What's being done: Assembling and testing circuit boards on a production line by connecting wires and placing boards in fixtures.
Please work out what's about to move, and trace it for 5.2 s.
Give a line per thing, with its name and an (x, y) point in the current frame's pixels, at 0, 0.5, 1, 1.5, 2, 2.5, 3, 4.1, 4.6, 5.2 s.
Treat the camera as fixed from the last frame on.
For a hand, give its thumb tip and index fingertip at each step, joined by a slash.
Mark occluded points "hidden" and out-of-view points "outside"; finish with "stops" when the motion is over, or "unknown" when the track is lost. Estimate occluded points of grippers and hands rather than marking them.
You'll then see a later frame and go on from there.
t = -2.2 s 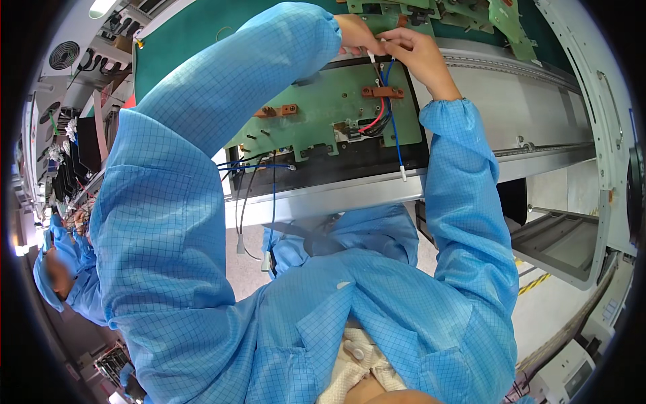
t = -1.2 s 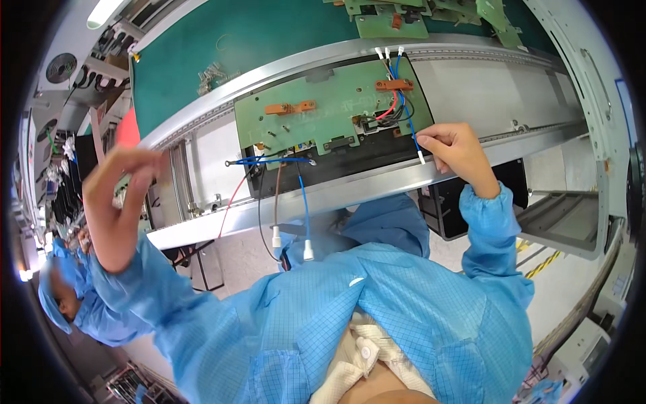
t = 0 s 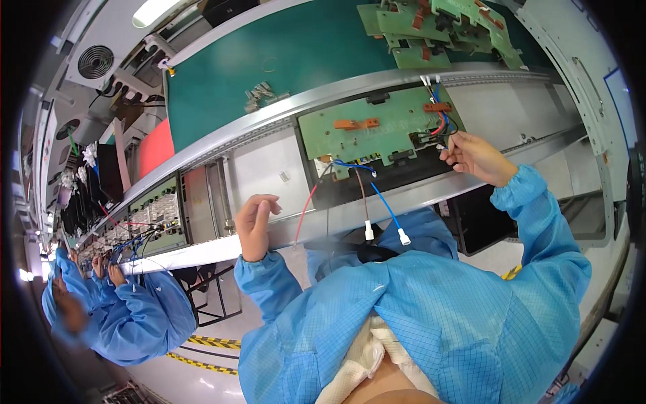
bunch of colored wires with white connectors: (355, 187) (355, 187) (345, 188) (331, 160) (358, 142) (359, 136) (372, 125) (376, 116) (371, 108) (373, 119)
left hand: (265, 201)/(275, 200) (285, 214)/(279, 186) (295, 212)/(290, 186) (303, 169)/(303, 163) (328, 148)/(329, 130) (337, 149)/(348, 137) (362, 140)/(354, 131) (380, 113)/(356, 103) (355, 112)/(337, 114) (372, 102)/(354, 98)
right hand: (453, 133)/(451, 149) (460, 142)/(445, 142) (375, 203)/(360, 151) (322, 171)/(328, 164) (333, 150)/(334, 144) (330, 151)/(334, 144) (344, 153)/(347, 147) (370, 123)/(392, 131) (361, 124)/(382, 129) (367, 114)/(374, 121)

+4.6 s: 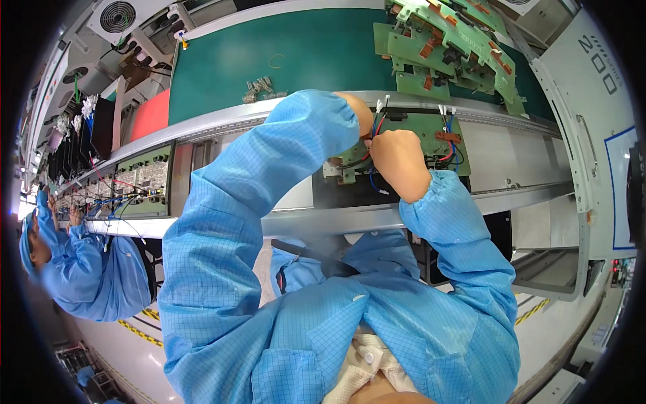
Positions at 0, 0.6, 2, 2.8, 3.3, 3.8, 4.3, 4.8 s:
bunch of colored wires with white connectors: (376, 131) (375, 143) (377, 138) (375, 136) (377, 138) (379, 144) stops
left hand: (363, 133)/(346, 132) (379, 128)/(363, 120) (379, 135)/(377, 126) (356, 165)/(354, 154) (352, 186)/(352, 181) (337, 183)/(339, 173) (308, 173)/(318, 170) (308, 174)/(315, 166)
right hand: (367, 145)/(384, 153) (374, 138)/(378, 145) (379, 137)/(394, 148) (380, 103)/(381, 91) (388, 101)/(381, 97) (434, 176)/(419, 164) (390, 183)/(382, 191) (394, 178)/(388, 195)

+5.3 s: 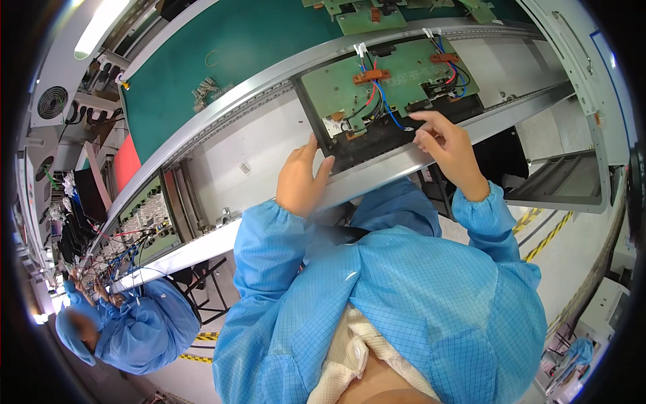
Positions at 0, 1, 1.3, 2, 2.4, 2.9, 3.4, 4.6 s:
black fixture tray with green cover: (390, 97) (392, 97) (395, 97) (396, 98) (445, 88) (495, 75) (509, 64) (459, 55)
left hand: (329, 160)/(312, 135) (342, 167)/(321, 134) (343, 170)/(323, 137) (340, 182)/(324, 144) (387, 167)/(371, 126) (446, 134)/(431, 99) (480, 119)/(471, 88) (228, 306)/(228, 304)
right hand: (419, 133)/(411, 116) (401, 118)/(404, 130) (398, 123)/(399, 129) (409, 139)/(410, 140) (441, 151)/(432, 153) (479, 157)/(462, 150) (442, 195)/(418, 174) (200, 197)/(214, 202)

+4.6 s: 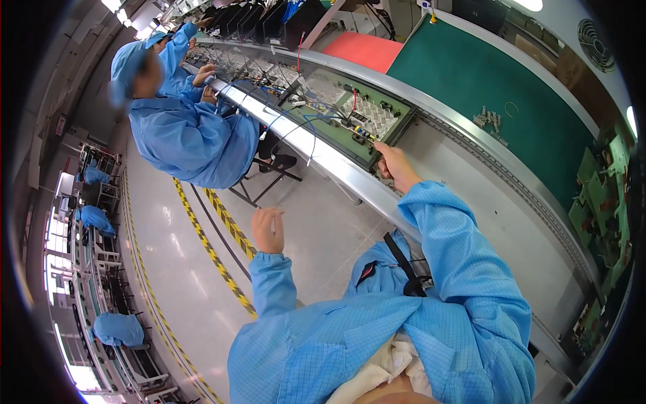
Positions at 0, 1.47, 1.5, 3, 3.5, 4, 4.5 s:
black fixture tray with exposed circuit boards: (348, 113) (385, 132) (385, 132) (372, 126) (387, 137) (397, 144) (398, 142)
left hand: (279, 215)/(281, 214) (281, 119)/(279, 95) (289, 112)/(288, 86) (293, 131)/(300, 113) (314, 128)/(311, 122) (336, 129)/(331, 127) (338, 124)/(336, 126)
right hand: (376, 141)/(377, 158) (433, 166)/(430, 181) (435, 167)/(433, 182) (445, 179)/(440, 197) (449, 190)/(444, 205) (448, 195)/(445, 207) (446, 195)/(445, 207)

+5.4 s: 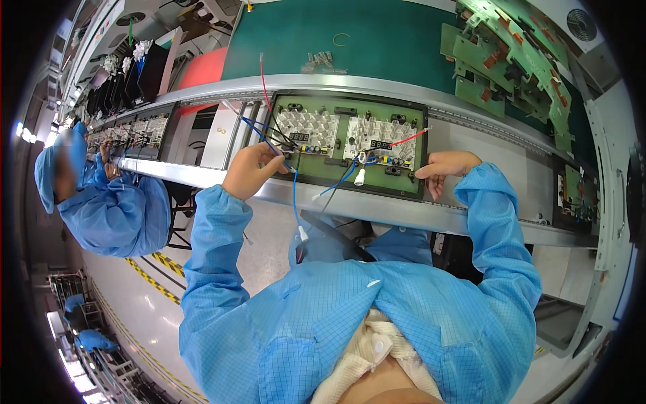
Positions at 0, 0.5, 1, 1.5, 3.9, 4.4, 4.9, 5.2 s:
black fixture tray with exposed circuit boards: (348, 141) (348, 144) (324, 130) stops
green cover plate with brown clamps: (520, 56) (520, 56) (520, 56) (498, 40) outside outside (338, 15) (345, 19)
left hand: (281, 157)/(279, 158) (285, 165)/(279, 168) (200, 112)/(201, 99) (217, 92)/(221, 93) unknown
right hand: (417, 174)/(425, 190) (424, 177)/(431, 196) (545, 196)/(523, 181) (529, 82)/(516, 78) outside outside (433, 21)/outside (442, 30)/(445, 17)

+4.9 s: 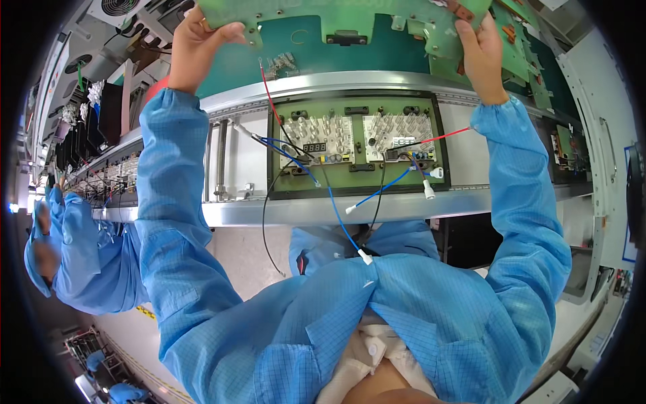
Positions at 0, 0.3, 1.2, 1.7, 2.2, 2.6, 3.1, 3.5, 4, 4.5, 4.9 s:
green cover plate with brown clamps: (348, 12) (354, 17) (342, 79) (336, 93) (326, 98) (328, 90) (344, 8) outside (449, 5) outside outside
left hand: (229, 22)/(226, 7) (248, 10)/(257, 0) (254, 70)/(272, 77) (248, 89)/(267, 90) (240, 95)/(259, 106) (243, 88)/(261, 97) (217, 12)/(242, 8) outside (193, 90)/(204, 83) (251, 107)/(256, 106) (298, 117)/(300, 111)
right hand: (462, 20)/outside (461, 27)/(460, 11) (437, 71)/(449, 40) (432, 90)/(453, 54) (424, 97)/(445, 60) (431, 90)/(451, 53) (483, 27)/outside (531, 25)/(522, 18) (511, 23)/(507, 23) (337, 73)/(321, 70) (350, 127)/(344, 123)

